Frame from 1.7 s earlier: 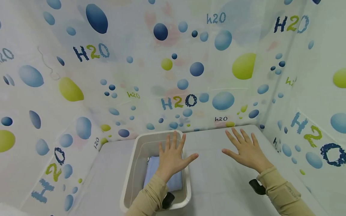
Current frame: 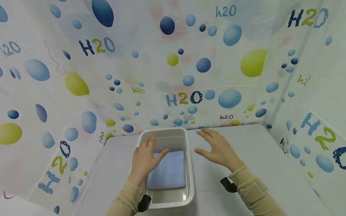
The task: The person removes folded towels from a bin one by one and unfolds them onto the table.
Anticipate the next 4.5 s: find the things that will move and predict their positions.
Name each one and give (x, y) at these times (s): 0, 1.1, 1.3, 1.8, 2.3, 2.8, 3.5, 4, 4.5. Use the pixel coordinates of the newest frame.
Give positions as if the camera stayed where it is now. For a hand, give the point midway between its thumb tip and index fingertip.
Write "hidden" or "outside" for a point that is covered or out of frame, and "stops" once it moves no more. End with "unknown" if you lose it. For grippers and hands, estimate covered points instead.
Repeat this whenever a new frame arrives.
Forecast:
left hand: (157, 142) (138, 147) (137, 148) (135, 151) (130, 152) (133, 156) (136, 158) stops
right hand: (192, 141) (166, 136) (160, 133) (153, 131) (147, 131) (146, 134) (140, 142) (144, 155) (147, 156)

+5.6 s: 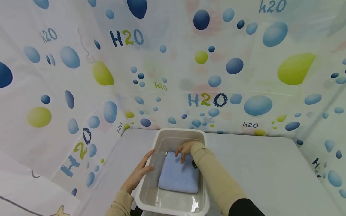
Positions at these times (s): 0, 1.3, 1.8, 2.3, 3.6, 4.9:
right hand: (174, 159) (173, 164) (168, 162) (171, 162) (164, 159) (169, 153)

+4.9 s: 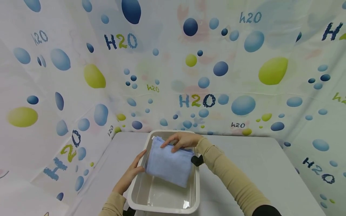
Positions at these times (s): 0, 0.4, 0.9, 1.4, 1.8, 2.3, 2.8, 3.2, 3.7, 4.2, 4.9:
light blue towel: (170, 162) (168, 162) (167, 159) (160, 155) (158, 151) (161, 145) (166, 146) (171, 145) (183, 141) (198, 141) (220, 143)
left hand: (142, 159) (142, 158) (141, 158) (130, 150) (126, 150) (130, 155) (143, 155) (148, 150) (160, 142) (175, 138) (197, 138)
right hand: (163, 150) (160, 149) (159, 144) (158, 140) (159, 134) (167, 125) (173, 127) (179, 129) (192, 127) (207, 129) (229, 133)

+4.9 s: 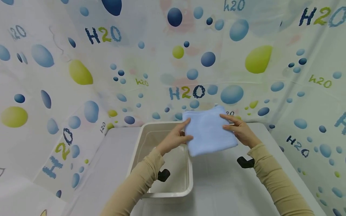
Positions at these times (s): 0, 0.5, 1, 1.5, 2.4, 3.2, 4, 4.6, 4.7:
light blue towel: (209, 131) (220, 132) (229, 136) (237, 139) (243, 149) (240, 155) (237, 159) stops
left hand: (187, 128) (198, 128) (207, 130) (216, 134) (224, 143) (219, 152) (218, 156) stops
right hand: (217, 121) (228, 122) (236, 126) (242, 130) (248, 143) (244, 149) (246, 154) stops

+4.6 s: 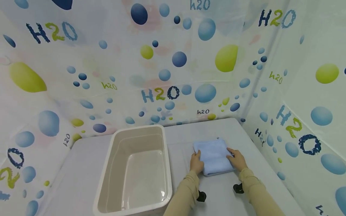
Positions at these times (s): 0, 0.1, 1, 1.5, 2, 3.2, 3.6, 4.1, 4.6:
light blue towel: (214, 157) (214, 157) (214, 156) (215, 156) (215, 156) (215, 155) (212, 155) (207, 154) (207, 154)
left hand: (196, 157) (195, 157) (201, 153) (221, 162) (228, 175) (211, 152) (196, 154) (186, 159) (185, 165)
right hand: (223, 152) (223, 152) (224, 152) (226, 150) (228, 150) (223, 153) (224, 156) (230, 155) (236, 156)

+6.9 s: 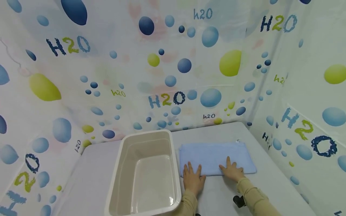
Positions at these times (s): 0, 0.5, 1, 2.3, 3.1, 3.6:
light blue towel: (216, 159) (213, 159) (212, 162) (213, 167) (210, 167) (210, 166)
left hand: (198, 170) (200, 177) (206, 186) (202, 174) (202, 180) (207, 188)
right hand: (220, 162) (221, 157) (223, 153) (213, 170) (212, 169) (210, 167)

